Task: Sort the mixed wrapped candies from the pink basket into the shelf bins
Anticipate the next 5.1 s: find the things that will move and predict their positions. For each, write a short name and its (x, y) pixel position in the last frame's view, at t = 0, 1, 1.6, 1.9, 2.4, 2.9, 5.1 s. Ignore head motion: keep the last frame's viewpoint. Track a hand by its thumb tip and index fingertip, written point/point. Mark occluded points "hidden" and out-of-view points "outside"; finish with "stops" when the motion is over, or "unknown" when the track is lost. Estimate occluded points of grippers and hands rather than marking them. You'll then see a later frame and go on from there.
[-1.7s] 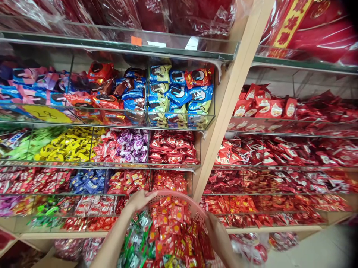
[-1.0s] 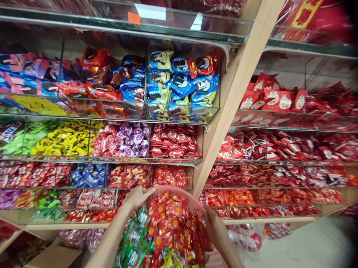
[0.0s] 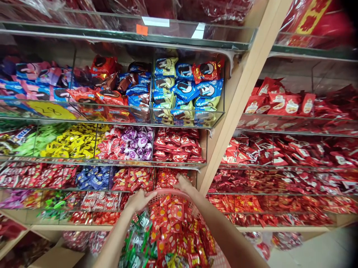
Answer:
pink plastic basket of candies: (169, 235) (171, 243) (171, 243) (170, 240) (172, 241) (173, 241) (167, 239)
right hand: (176, 187)/(176, 180) (182, 195)/(181, 191) (176, 194)/(175, 191) (168, 190)/(168, 189) (181, 193)/(179, 192) (179, 194)/(183, 196) unknown

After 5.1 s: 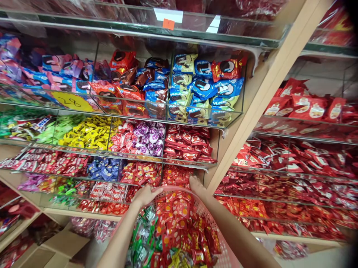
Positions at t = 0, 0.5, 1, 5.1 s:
pink plastic basket of candies: (172, 233) (173, 232) (173, 235) (169, 226)

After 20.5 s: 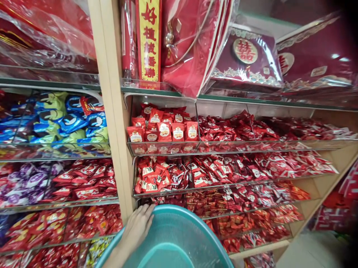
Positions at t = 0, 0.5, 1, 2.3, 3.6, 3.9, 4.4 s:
teal plastic basket: (168, 247) (172, 248) (170, 251) (168, 253) (171, 264) (170, 267) (167, 267)
red snack packet with white label: hidden hidden hidden hidden (171, 265) (169, 265) outside

